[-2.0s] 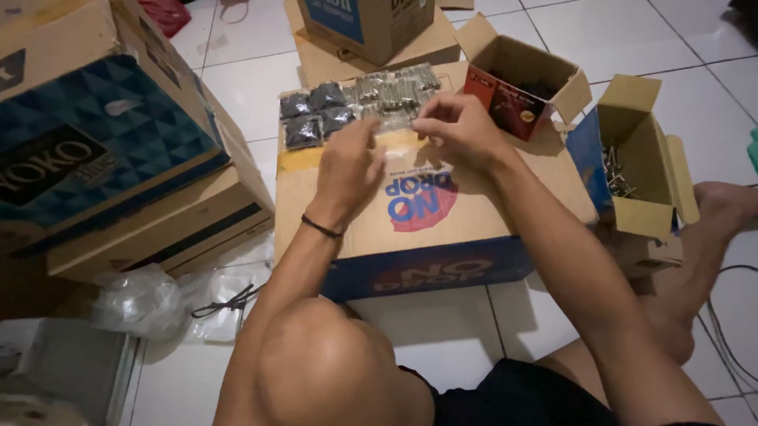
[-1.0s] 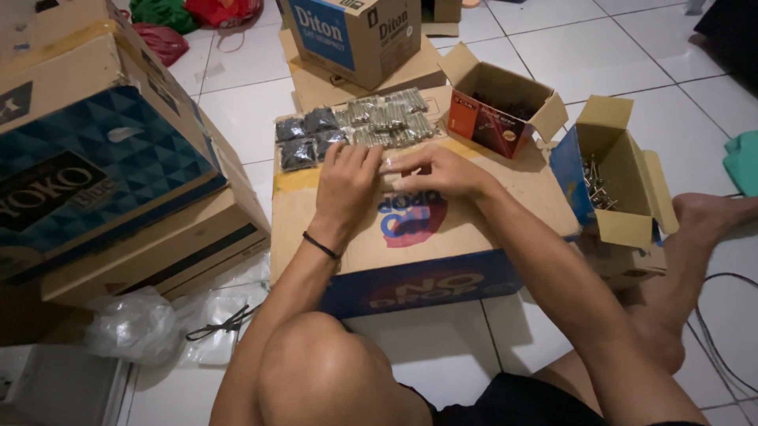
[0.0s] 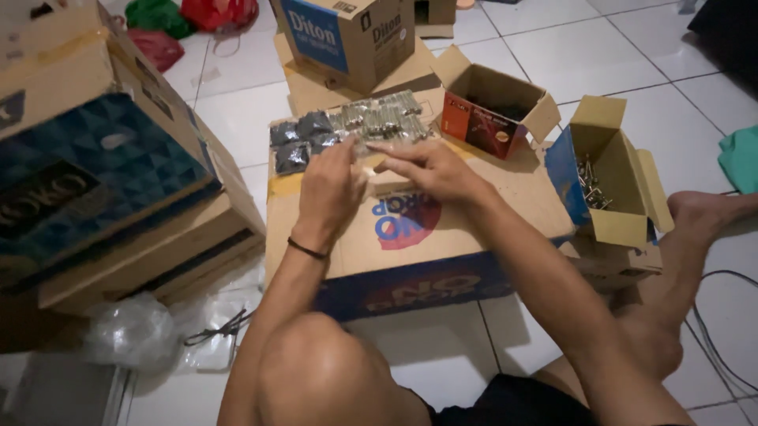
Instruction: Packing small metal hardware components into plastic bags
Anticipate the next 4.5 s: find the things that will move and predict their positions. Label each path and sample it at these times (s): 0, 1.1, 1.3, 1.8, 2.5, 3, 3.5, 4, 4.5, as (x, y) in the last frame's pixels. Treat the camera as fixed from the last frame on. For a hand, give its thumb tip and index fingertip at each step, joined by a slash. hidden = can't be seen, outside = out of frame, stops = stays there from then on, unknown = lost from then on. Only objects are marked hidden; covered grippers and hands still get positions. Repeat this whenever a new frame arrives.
small clear plastic bag: (367, 168) (384, 184) (380, 179) (382, 181) (386, 181) stops
silver metal screw: hidden hidden hidden hidden hidden (599, 153) (606, 157) (592, 142) (402, 177)
left hand: (364, 178)/(358, 143) (374, 193)/(380, 157) (369, 186)/(379, 158) (375, 193)/(382, 158) (380, 193)/(386, 162) (383, 188)/(384, 161) (384, 186)/(386, 163) (389, 177)/(387, 153) (392, 179)/(389, 150)
right hand: (385, 166)/(372, 165) (420, 204)/(404, 174) (579, 151)/(586, 139) (574, 204)/(569, 184) (581, 187)/(580, 177) (598, 159)/(602, 148) (608, 159)/(609, 152) (583, 143)/(605, 133) (409, 166)/(425, 161)

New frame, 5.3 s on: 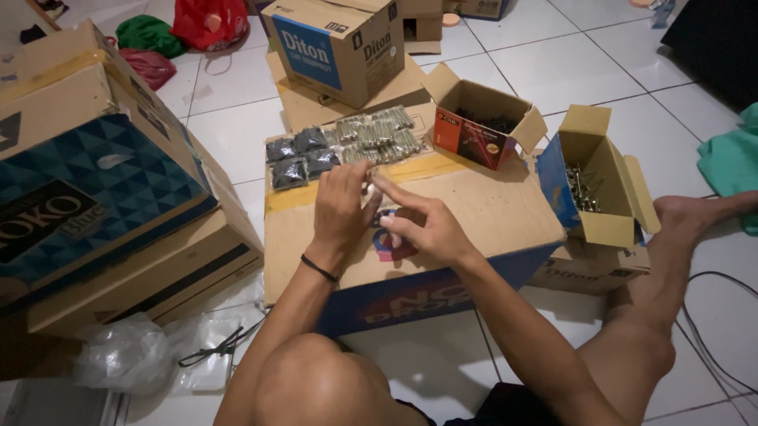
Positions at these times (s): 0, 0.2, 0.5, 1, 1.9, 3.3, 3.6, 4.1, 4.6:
small clear plastic bag: (374, 192) (380, 192) (384, 190) (391, 187) (393, 196) (390, 205) stops
silver metal screw: hidden hidden hidden hidden hidden (594, 154) (489, 184) (457, 186) (418, 196)
left hand: (381, 185)/(372, 163) (384, 185)/(374, 164) (397, 199)/(406, 171) (387, 193)/(381, 175) (389, 197)/(385, 189) (359, 222)/(355, 212) stops
right hand: (383, 220)/(373, 178) (379, 230)/(369, 194) (364, 233)/(377, 230) (407, 179)/(425, 221) (423, 190)/(418, 214) (606, 159)/(608, 151) (496, 187)/(500, 170) (463, 200)/(448, 180) (426, 193)/(434, 173)

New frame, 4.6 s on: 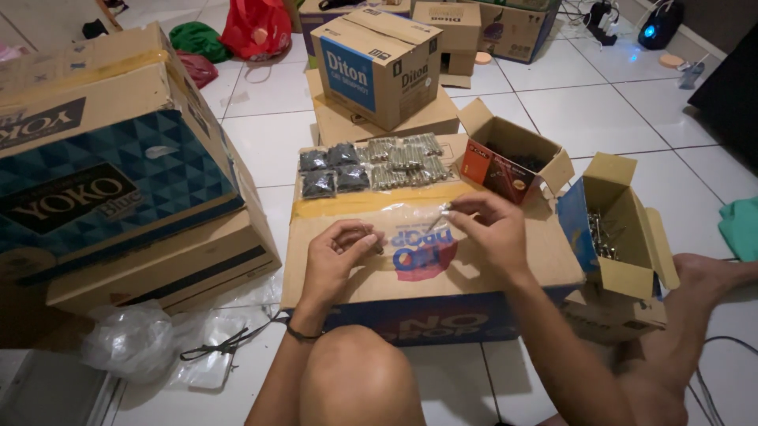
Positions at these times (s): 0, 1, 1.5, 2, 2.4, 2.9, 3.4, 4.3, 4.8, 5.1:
small clear plastic bag: (407, 226) (394, 238) (389, 242) (385, 240) (390, 243) (399, 243) stops
silver metal screw: (436, 220) (390, 242) hidden hidden hidden hidden hidden hidden hidden hidden
left hand: (375, 238)/(369, 224) (377, 239)/(372, 221) (372, 241)/(366, 226) (366, 237)/(357, 210) (373, 243)/(361, 219) (381, 248)/(372, 221) (379, 249)/(367, 217) stops
right hand: (444, 218)/(453, 200) (417, 242)/(395, 236) (419, 246)/(398, 241) (401, 265)/(392, 225) (430, 262)/(419, 232) (605, 241)/(605, 224) (570, 238)/(573, 216) (583, 233)/(578, 221) (592, 216)/(598, 214) (601, 209)/(607, 206)

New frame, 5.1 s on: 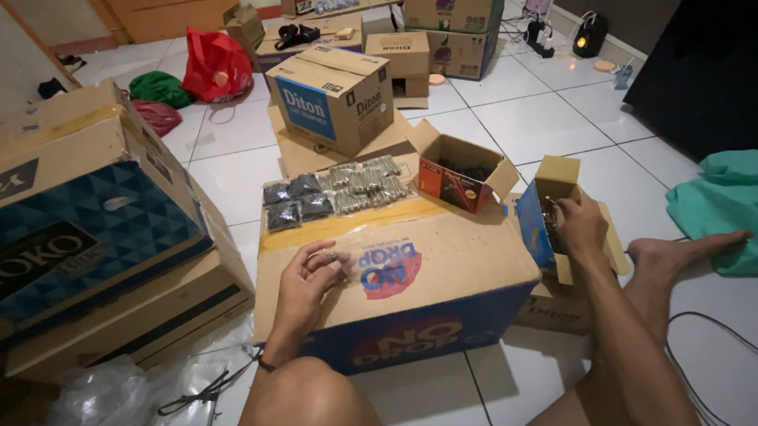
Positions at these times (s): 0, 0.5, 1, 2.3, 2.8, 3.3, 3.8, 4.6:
right hand: (554, 207)/(559, 204) (542, 233)/(544, 230) (547, 225)/(541, 213) (436, 242)/(436, 236) (428, 244)/(412, 233) (395, 358)/(391, 351) (545, 309)/(527, 275) outside

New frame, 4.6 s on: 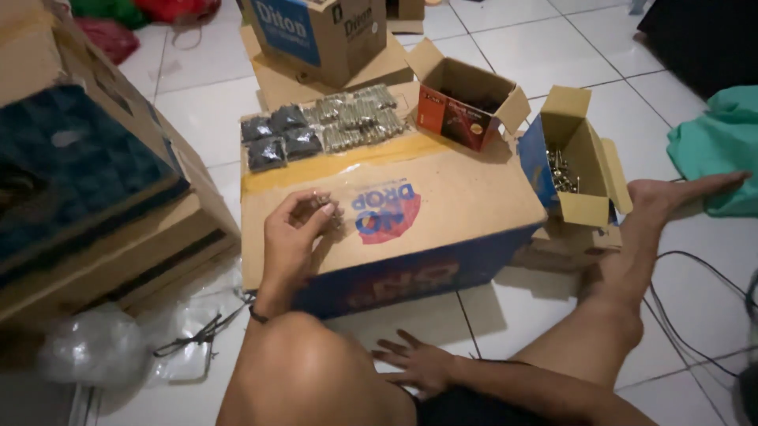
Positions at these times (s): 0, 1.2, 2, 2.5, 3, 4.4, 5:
silver metal screw: hidden hidden (397, 190) (371, 217) (364, 213) hidden hidden
right hand: (410, 398)/(375, 378) (447, 330)/(445, 311) (403, 208)/(393, 198) (385, 230)/(374, 215) (371, 216)/(365, 207) (376, 234)/(356, 214) (554, 191)/(541, 145)

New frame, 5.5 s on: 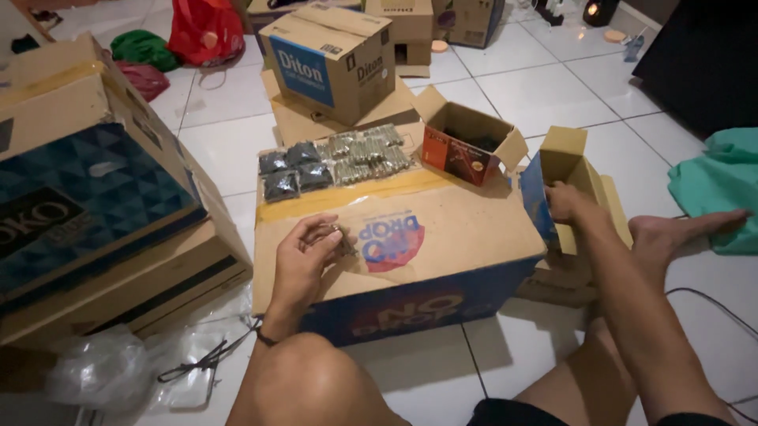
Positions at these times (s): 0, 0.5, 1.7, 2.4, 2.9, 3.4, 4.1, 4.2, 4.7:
silver metal screw: hidden hidden (567, 185) (526, 204) (415, 230) (380, 242) (365, 247) stops
right hand: (537, 214)/(536, 195) (546, 195)/(543, 190) (573, 188)/(574, 184) (523, 196)/(528, 189) (423, 225)/(430, 208) (387, 233)/(389, 219) (378, 243)/(373, 230) (377, 245)/(373, 232) (372, 248)/(374, 229)

